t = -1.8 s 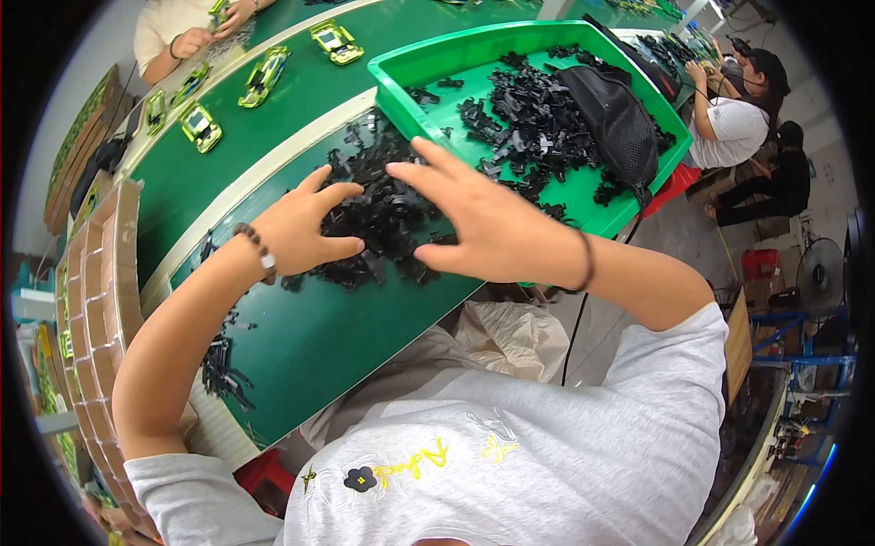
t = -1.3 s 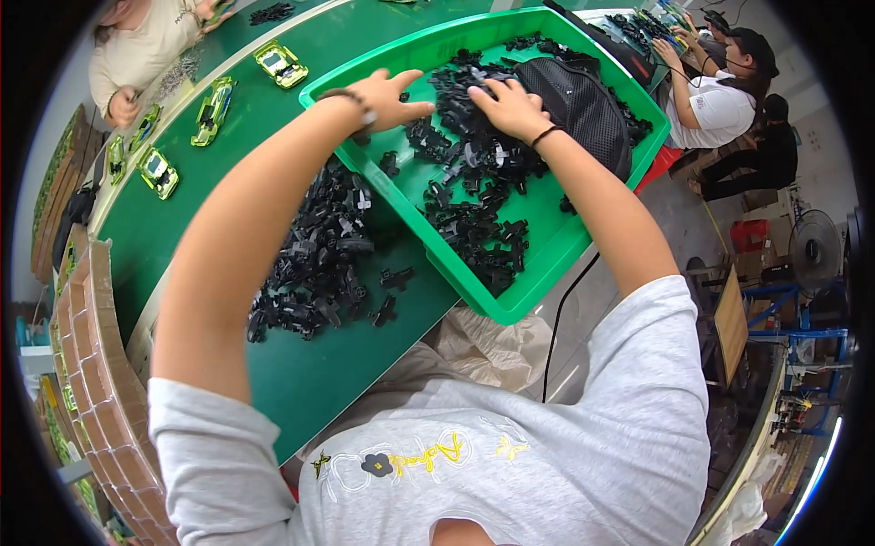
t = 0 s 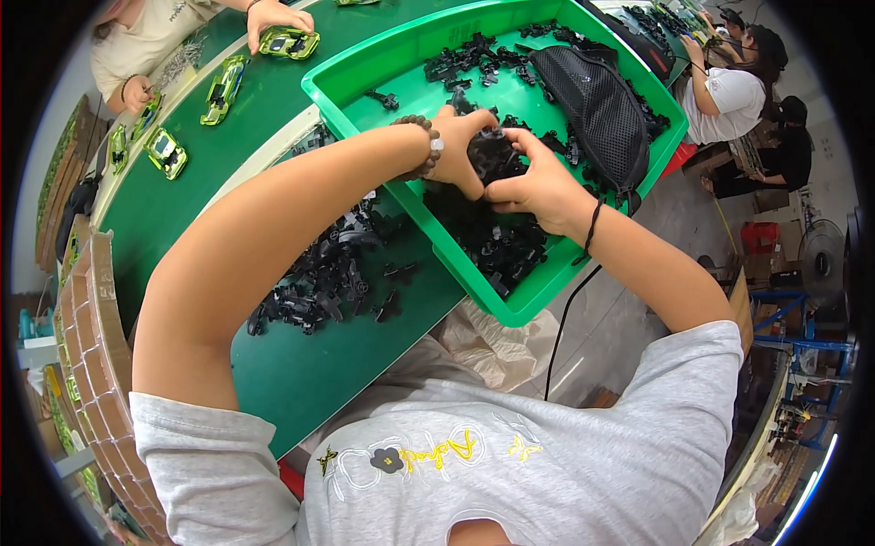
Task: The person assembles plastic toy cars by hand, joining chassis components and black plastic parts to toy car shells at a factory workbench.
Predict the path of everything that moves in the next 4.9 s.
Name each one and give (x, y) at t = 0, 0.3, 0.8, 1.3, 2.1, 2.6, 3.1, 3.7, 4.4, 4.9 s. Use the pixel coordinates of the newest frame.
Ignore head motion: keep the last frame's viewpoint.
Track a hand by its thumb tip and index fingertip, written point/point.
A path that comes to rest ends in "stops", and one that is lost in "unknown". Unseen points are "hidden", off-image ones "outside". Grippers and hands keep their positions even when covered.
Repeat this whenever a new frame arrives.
bunch of black plastic parts: (494, 154) (519, 128) (500, 58) (290, 191) (280, 269) hidden hidden hidden hidden hidden
green toy car shell: hidden hidden hidden hidden hidden hidden hidden (99, 471) hidden (181, 369)
left hand: (469, 198)/(489, 128) (498, 170)/(509, 106) (485, 132)/(488, 39) (305, 235)/(287, 160) (238, 302)/(224, 245) (228, 424)/(222, 423) (211, 456)/(194, 454) (191, 514)/(194, 516) unknown
right hand: (485, 193)/(490, 140) (509, 165)/(513, 116) (487, 117)/(483, 43) (296, 242)/(281, 176) (356, 332)/(330, 317) (310, 335)/(313, 323) (285, 356)/(282, 344) (262, 400)/(255, 398) (310, 335)/(304, 324) (292, 330)/(285, 323)

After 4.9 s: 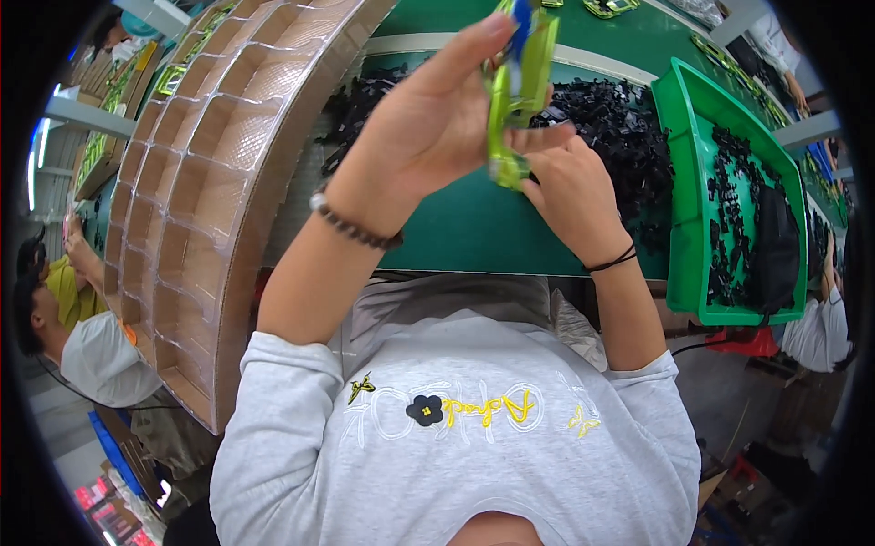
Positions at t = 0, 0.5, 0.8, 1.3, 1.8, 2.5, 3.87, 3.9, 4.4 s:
green toy car shell: (521, 85) (451, 93) (440, 103) (471, 99) (470, 99) (457, 107) (416, 87) stops
small black plastic insert: hidden (536, 114) (459, 95) (466, 77) (464, 82) (463, 91) (422, 72) stops
left hand: (463, 13)/(534, 31) (420, 41)/(472, 41) (374, 49)/(462, 89) (403, 44)/(482, 61) (418, 55)/(474, 60) (450, 85)/(445, 69) (406, 62)/(407, 46) stops
right hand: (533, 182)/(536, 171) (547, 127)/(537, 106) (498, 125)/(466, 110) (481, 116)/(463, 89) (492, 112)/(463, 89) (469, 98)/(479, 47) (493, 109)/(485, 104) (496, 109)/(488, 104) (493, 124)/(486, 118)

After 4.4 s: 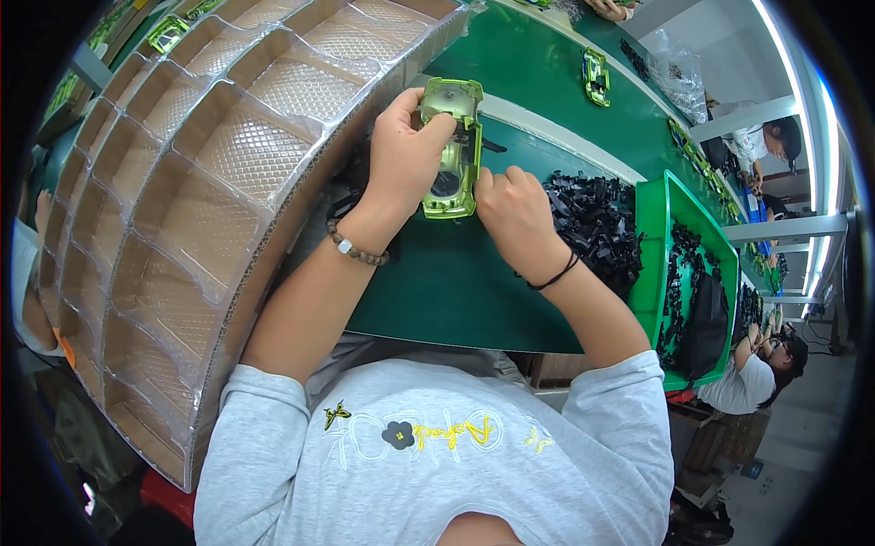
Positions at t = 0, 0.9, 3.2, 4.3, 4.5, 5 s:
green toy car shell: (450, 147) (459, 166) (533, 35) (587, 67) stops
green toy car shell: (168, 34) (168, 34) (168, 34) (419, 38) (516, 75) (459, 113)
small black plastic insert: (459, 134) (471, 151) hidden hidden hidden hidden
small black plastic insert: hidden hidden hidden (506, 215) (502, 220) (473, 258)
left hand: (449, 115)/(452, 97) (460, 136)/(467, 124) unknown
right hand: (496, 197)/(492, 191) (503, 171)/(499, 162) (540, 49)/(528, 50) (520, 221)/(514, 202) (516, 227)/(505, 204) (481, 271)/(465, 255)

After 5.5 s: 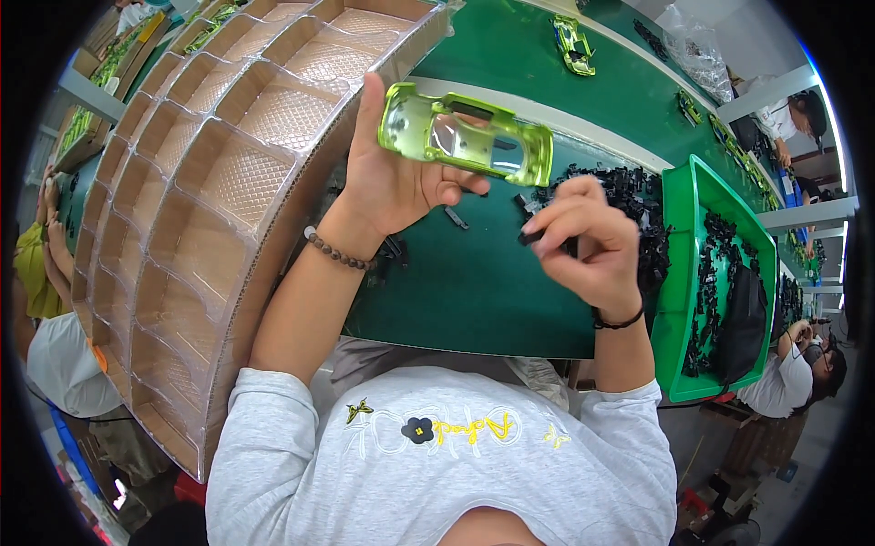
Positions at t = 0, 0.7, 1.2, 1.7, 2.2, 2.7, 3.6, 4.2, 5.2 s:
green toy car shell: (465, 134) (495, 197) (494, 198) (491, 204) (506, 217) (508, 217) (452, 160) (457, 170) (452, 174)
small black plastic insert: (530, 238) (499, 176) (508, 175) (501, 191) (508, 198) (507, 193) (456, 141) (463, 155) (460, 160)
left hand: (366, 73)/(483, 108) (464, 122)/(505, 186) (492, 159)/(507, 175) (487, 179)/(486, 152) (496, 190)/(496, 162) (499, 184)/(500, 163) (450, 122)/(456, 113) (465, 137)/(464, 124) (458, 140)/(458, 130)
right hand: (543, 244)/(544, 242) (501, 225)/(492, 201) (510, 213)/(499, 189) (499, 211)/(541, 152) (511, 188)/(505, 171) (514, 184)/(509, 172) (509, 154)/(501, 137) (522, 166)/(512, 154) (513, 167)/(509, 161)

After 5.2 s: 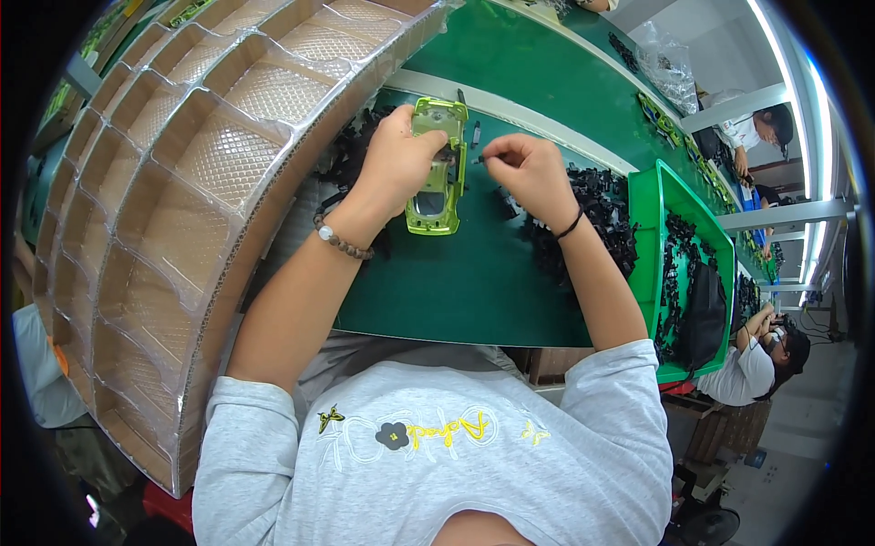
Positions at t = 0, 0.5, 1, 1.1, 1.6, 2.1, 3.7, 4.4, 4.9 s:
green toy car shell: (436, 165) (446, 171) (453, 185) (454, 188) (460, 196) (596, 76) (596, 66) (596, 66) hidden
green toy car shell: hidden hidden hidden hidden hidden hidden outside (454, 141) (498, 149)
thin black plastic strip: (480, 160) (505, 117) (453, 115) (454, 115) (473, 129) hidden hidden hidden hidden
small black plastic insert: hidden hidden hidden hidden hidden hidden hidden (521, 163) (515, 182)
left hand: (445, 132)/(444, 123) (452, 135)/(446, 121) (463, 150)/(450, 134) (461, 151)/(455, 135) (470, 163)/(466, 143) (435, 90)/(428, 65) unknown
right hand: (493, 163)/(489, 157) (521, 123)/(510, 115) (479, 127)/(468, 114) (477, 124)/(468, 113) (486, 141)/(473, 123) (550, 77)/(546, 77) (583, 137)/(575, 128) (528, 182)/(534, 160) (530, 200)/(526, 184)

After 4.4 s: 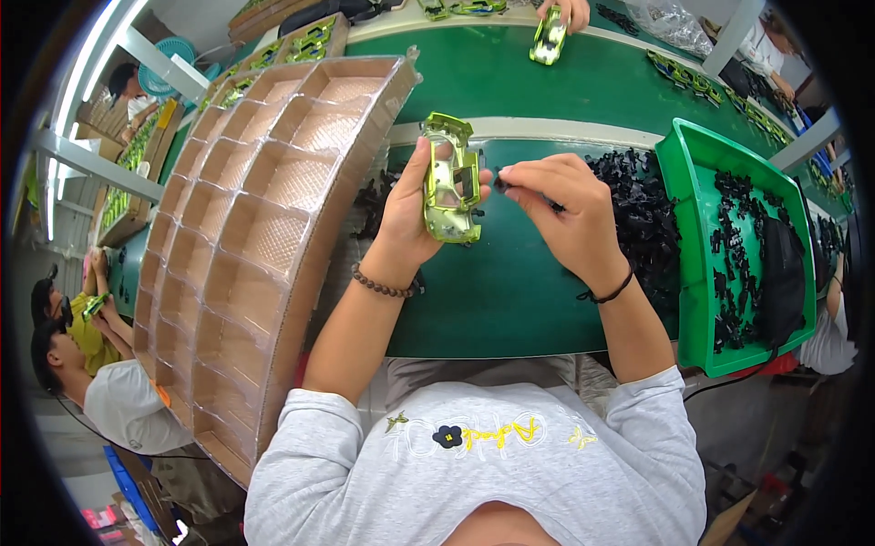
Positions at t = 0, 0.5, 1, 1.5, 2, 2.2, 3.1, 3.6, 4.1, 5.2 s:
green toy car shell: (451, 179) (472, 178) (480, 193) (477, 204) (476, 205) (418, 179) (461, 203) (479, 213) (483, 220) (489, 160)
small black plastic insert: (500, 182) (495, 201) (475, 179) (468, 180) (470, 185) (415, 163) (468, 185) hidden hidden hidden
left hand: (413, 141)/(457, 143) (369, 154)/(484, 143) (427, 159)/(492, 169) (427, 164)/(479, 165) (465, 180)/(461, 155) (405, 155)/(400, 135) (456, 175)/(460, 159) (474, 185)/(479, 169) (478, 177)/(489, 179) (446, 147)/(433, 131)
right hand: (516, 196)/(507, 175) (519, 213)/(504, 200) (494, 216)/(485, 194) (488, 214)/(471, 191) (486, 205)/(491, 199) (544, 159)/(556, 145) (493, 163)/(474, 153) (479, 159)/(465, 151) (486, 162)/(473, 147) (504, 109)/(495, 99)

